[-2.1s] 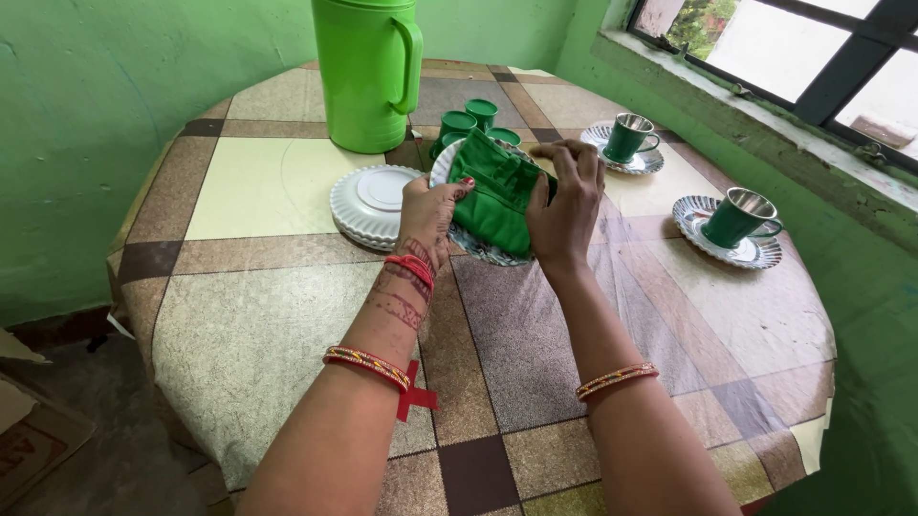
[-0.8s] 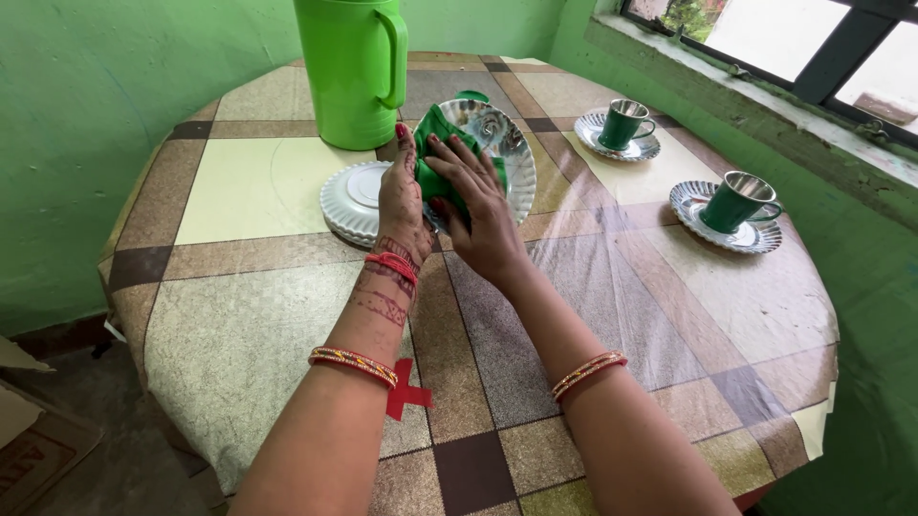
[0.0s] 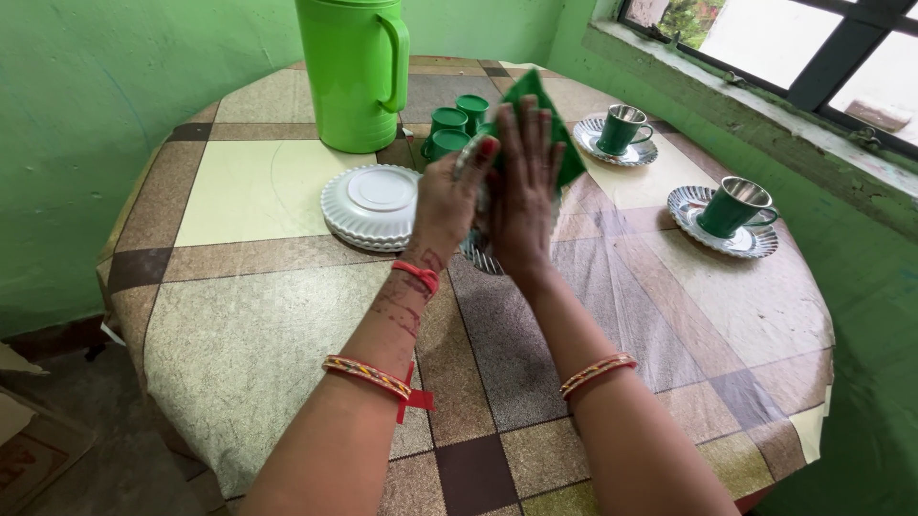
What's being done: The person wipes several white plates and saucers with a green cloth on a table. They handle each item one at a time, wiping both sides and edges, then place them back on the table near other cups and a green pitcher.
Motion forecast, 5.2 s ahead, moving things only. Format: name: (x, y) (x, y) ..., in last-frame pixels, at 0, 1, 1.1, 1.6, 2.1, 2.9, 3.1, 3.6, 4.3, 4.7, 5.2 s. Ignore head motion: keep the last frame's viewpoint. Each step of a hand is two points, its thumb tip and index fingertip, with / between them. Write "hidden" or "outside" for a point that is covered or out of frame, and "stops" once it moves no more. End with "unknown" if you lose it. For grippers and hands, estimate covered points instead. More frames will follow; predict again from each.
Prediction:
white floral saucer with fluted rim: (485, 202) (480, 163) (492, 173) (487, 161) (498, 175) (493, 165) (494, 184) (494, 192) (430, 147) (478, 195) (476, 169)
green cloth: (536, 139) (514, 200) (534, 193) (523, 194) (541, 190) (541, 183) (545, 183) (541, 188) (496, 224) (487, 198) (464, 166)
left hand: (488, 147)/(486, 182) (453, 133)/(453, 121) (464, 145)/(467, 138) (453, 141)/(453, 122) (463, 152)/(468, 133) (460, 144)/(463, 139) (480, 153)/(486, 141) (479, 166)/(485, 154) (387, 139)/(390, 128) (439, 158)/(455, 176) (415, 136)/(442, 153)
right hand: (494, 163)/(502, 112) (516, 175)/(523, 162) (530, 170)/(545, 154) (527, 170)/(534, 155) (538, 168)/(552, 146) (533, 163)/(552, 141) (535, 163)/(555, 136) (530, 170)/(546, 145) (494, 184)/(491, 211) (506, 166)/(510, 147) (454, 183)/(465, 147)

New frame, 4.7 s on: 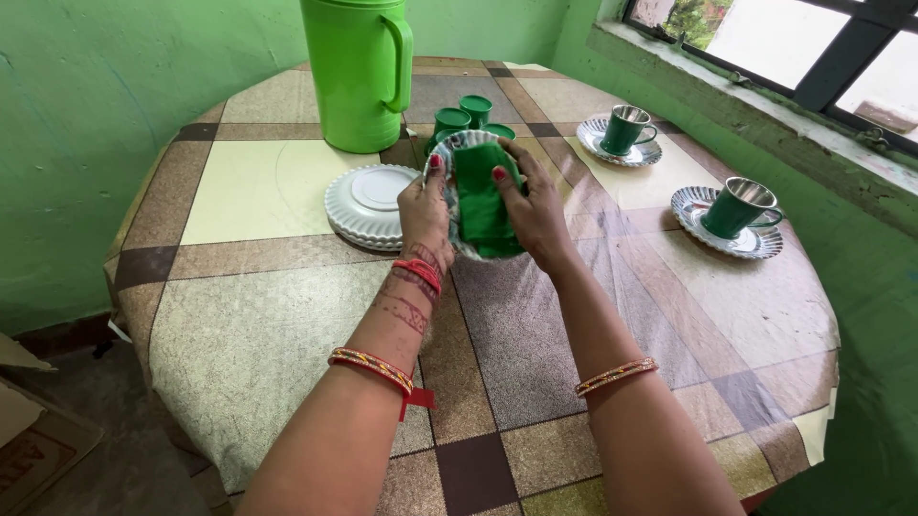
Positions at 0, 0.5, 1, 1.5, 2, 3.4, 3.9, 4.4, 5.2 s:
white floral saucer with fluted rim: (476, 196) (473, 171) (480, 168) (439, 153) (424, 152) (474, 163) (488, 179) (505, 191) (495, 191)
green cloth: (485, 199) (462, 168) (491, 161) (440, 184) (457, 182) (494, 162) (521, 156) (539, 156) (518, 153)
left hand: (438, 160)/(453, 178) (413, 139)/(440, 156) (421, 133)/(449, 149) (372, 128)/(400, 128) (355, 129)/(380, 133) (421, 149)/(426, 147) (451, 154)/(454, 145) (478, 165)/(482, 152) (476, 164)/(479, 146)
right hand: (504, 168)/(507, 149) (451, 184)/(463, 150) (471, 177)/(470, 128) (425, 221)/(414, 170) (476, 206)/(439, 175) (454, 202)/(463, 142) (498, 175)/(510, 127) (534, 166)/(545, 127) (497, 175)/(502, 133)

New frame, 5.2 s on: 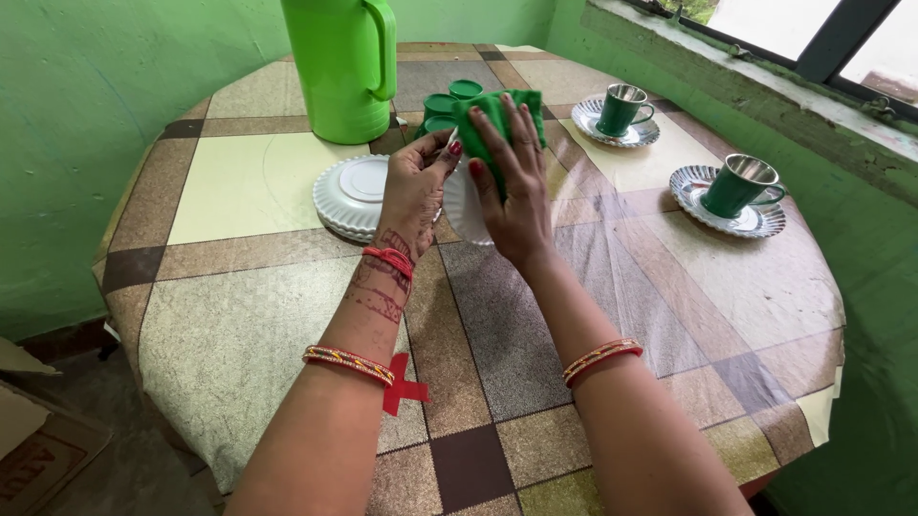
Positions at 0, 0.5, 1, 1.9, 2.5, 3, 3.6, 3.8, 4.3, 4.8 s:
white floral saucer with fluted rim: (479, 178) (503, 179) (474, 156) (487, 159) (482, 158) (476, 163) (468, 166) (477, 160) (462, 169) (459, 134)
green cloth: (499, 138) (543, 141) (475, 131) (535, 113) (527, 113) (514, 112) (500, 111) (527, 115) (481, 112) (510, 151)
left hand: (458, 151)/(461, 132) (482, 164)/(483, 143) (468, 187)/(466, 139) (483, 200)/(471, 146) (483, 187)/(478, 147) (476, 189)/(469, 144) (470, 185)/(466, 146) (472, 186)/(470, 149) (468, 180)/(464, 131) (456, 160)/(431, 113)
right hand: (479, 161)/(481, 117) (548, 143)/(557, 109) (478, 166)/(457, 132) (524, 141)/(526, 95) (519, 147)/(510, 97) (509, 148)/(495, 103) (489, 150)/(474, 109) (518, 147)/(520, 93) (476, 152)/(456, 113) (514, 167)/(518, 107)

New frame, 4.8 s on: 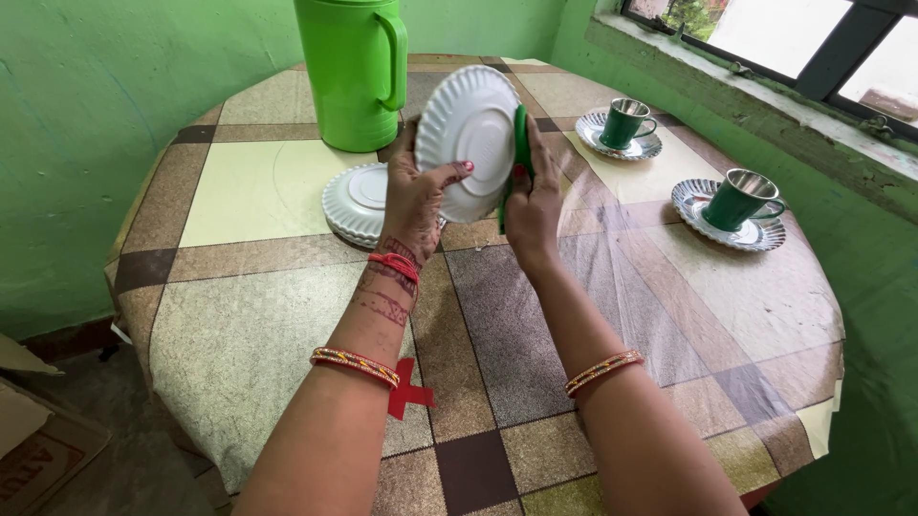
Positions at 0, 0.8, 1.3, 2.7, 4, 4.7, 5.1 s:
white floral saucer with fluted rim: (469, 143) (386, 142) (442, 155) (433, 151) (457, 166) (464, 167) (468, 180)
green cloth: (518, 161) (449, 241) (515, 146) (465, 148) (481, 147) (477, 136) (495, 140)
left hand: (466, 168)/(442, 122) (395, 144)/(364, 125) (390, 141)/(400, 130) (377, 129)/(391, 118) (369, 119)/(400, 112) (411, 128)/(450, 131) (439, 128)/(469, 144)
right hand: (521, 176)/(527, 118) (444, 223)/(412, 186) (523, 146)/(525, 111) (466, 185)/(440, 154) (476, 176)/(469, 135) (462, 175)/(453, 137) (475, 166)/(473, 124)

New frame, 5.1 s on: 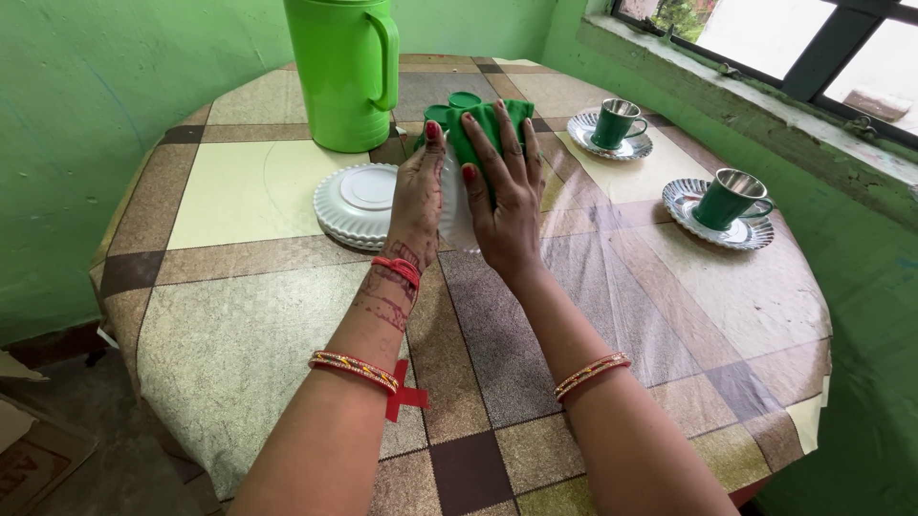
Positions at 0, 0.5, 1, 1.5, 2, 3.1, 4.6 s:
white floral saucer with fluted rim: (462, 181) (464, 188) (447, 180) (456, 187) (470, 190) (486, 200) (470, 202)
green cloth: (489, 140) (484, 145) (478, 133) (479, 129) (499, 129) (511, 151) (502, 137)
left hand: (433, 128)/(463, 144) (439, 133)/(470, 140) (421, 126)/(457, 122) (439, 130)/(471, 128) (462, 140)/(488, 158) (506, 223)/(507, 186) (483, 233)/(493, 209)
right hand: (469, 166)/(466, 124) (470, 171)/(464, 128) (456, 172)/(448, 130) (461, 166)/(454, 120) (479, 160)/(479, 112) (522, 146)/(524, 114) (472, 166)/(467, 124)

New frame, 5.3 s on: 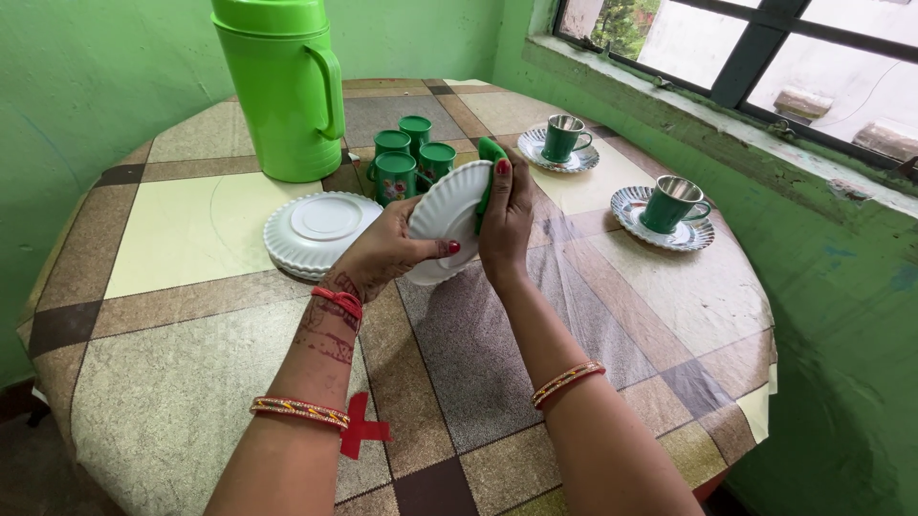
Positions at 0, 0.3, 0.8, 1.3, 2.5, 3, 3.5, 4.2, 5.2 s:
white floral saucer with fluted rim: (450, 221) (429, 229) (447, 217) (455, 205) (363, 169) (400, 181) (376, 174) (366, 169) (395, 190)
green cloth: (489, 181) (457, 172) (479, 173) (483, 226) (450, 183) (440, 186) (403, 192) (401, 194) (422, 198)
left hand: (453, 252)/(455, 216) (444, 254)/(448, 224) (452, 248)/(457, 221) (451, 236)/(453, 211) (322, 151)/(347, 147) (338, 152)/(381, 146) (303, 160)/(349, 143) (286, 161)/(333, 145) (334, 162)/(356, 151)
right hand: (507, 167)/(493, 148) (426, 192)/(430, 154) (495, 167)/(486, 144) (516, 187)/(482, 194) (450, 180)/(458, 153) (425, 194)/(425, 152) (389, 209)/(380, 165) (390, 211)/(378, 169) (413, 202)/(403, 162)

